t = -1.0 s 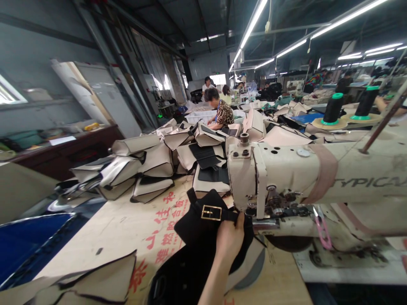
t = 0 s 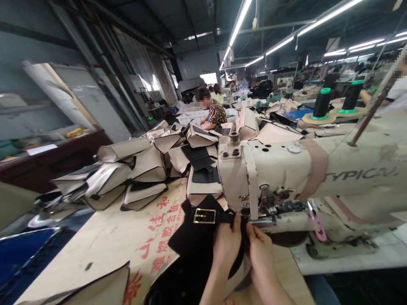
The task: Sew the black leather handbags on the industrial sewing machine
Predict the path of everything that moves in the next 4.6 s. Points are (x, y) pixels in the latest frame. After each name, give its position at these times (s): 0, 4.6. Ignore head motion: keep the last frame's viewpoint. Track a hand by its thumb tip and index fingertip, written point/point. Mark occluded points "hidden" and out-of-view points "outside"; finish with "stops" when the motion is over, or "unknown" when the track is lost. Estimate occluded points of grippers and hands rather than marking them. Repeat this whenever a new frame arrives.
black and beige handbag with buckle strap: (194, 258) (138, 263)
left hand: (236, 216)/(239, 221) (181, 232)/(177, 221)
right hand: (247, 222)/(241, 232) (224, 266)/(216, 241)

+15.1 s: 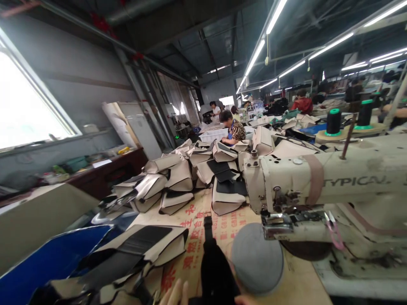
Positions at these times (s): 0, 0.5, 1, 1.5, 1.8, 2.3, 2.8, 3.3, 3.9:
black and beige handbag with buckle strap: hidden hidden (256, 269) (267, 274) (269, 273) (274, 268) (270, 275) (278, 284) (277, 287)

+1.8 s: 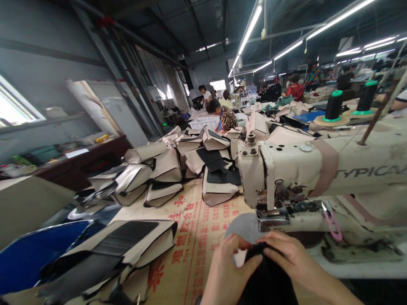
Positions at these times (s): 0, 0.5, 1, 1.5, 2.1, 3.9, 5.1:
black and beige handbag with buckle strap: (266, 280) (272, 274) (267, 280) (276, 291) (275, 294) (223, 228) (219, 250)
left hand: (257, 260)/(253, 256) (263, 250)/(260, 262) (265, 247)/(255, 255) (259, 267)/(270, 256) (245, 279)/(261, 246) (259, 223)/(248, 233) unknown
right hand: (266, 255)/(257, 249) (268, 269)/(270, 270) (272, 260)/(268, 254) (276, 256)/(271, 255) (271, 248)/(268, 252) (267, 220)/(258, 224) (262, 223)/(257, 223)

